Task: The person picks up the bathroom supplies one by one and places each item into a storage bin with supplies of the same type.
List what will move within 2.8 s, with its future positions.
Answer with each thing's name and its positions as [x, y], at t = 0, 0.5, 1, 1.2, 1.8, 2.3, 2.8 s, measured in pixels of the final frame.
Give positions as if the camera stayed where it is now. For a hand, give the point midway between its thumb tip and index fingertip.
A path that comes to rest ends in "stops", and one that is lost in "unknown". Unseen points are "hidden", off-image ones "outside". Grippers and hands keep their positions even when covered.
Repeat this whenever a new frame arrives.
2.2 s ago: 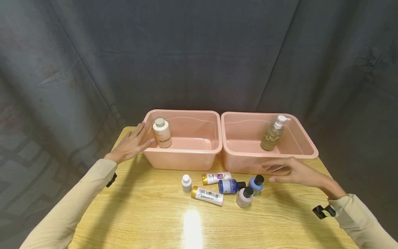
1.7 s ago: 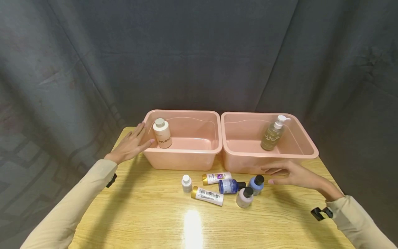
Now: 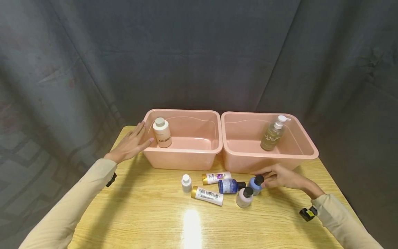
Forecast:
right hand: [262, 182] [261, 183] [262, 183] [262, 183] [262, 181] [265, 175] [266, 173]

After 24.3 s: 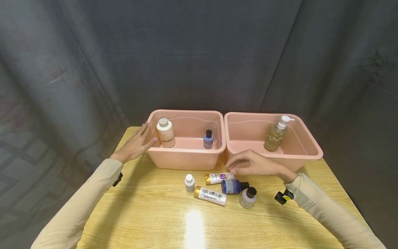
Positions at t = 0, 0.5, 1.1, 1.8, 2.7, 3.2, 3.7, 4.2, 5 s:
right hand: [233, 172] [236, 178] [241, 184] [248, 191] [254, 197] [255, 198] [254, 197] [254, 197] [252, 194]

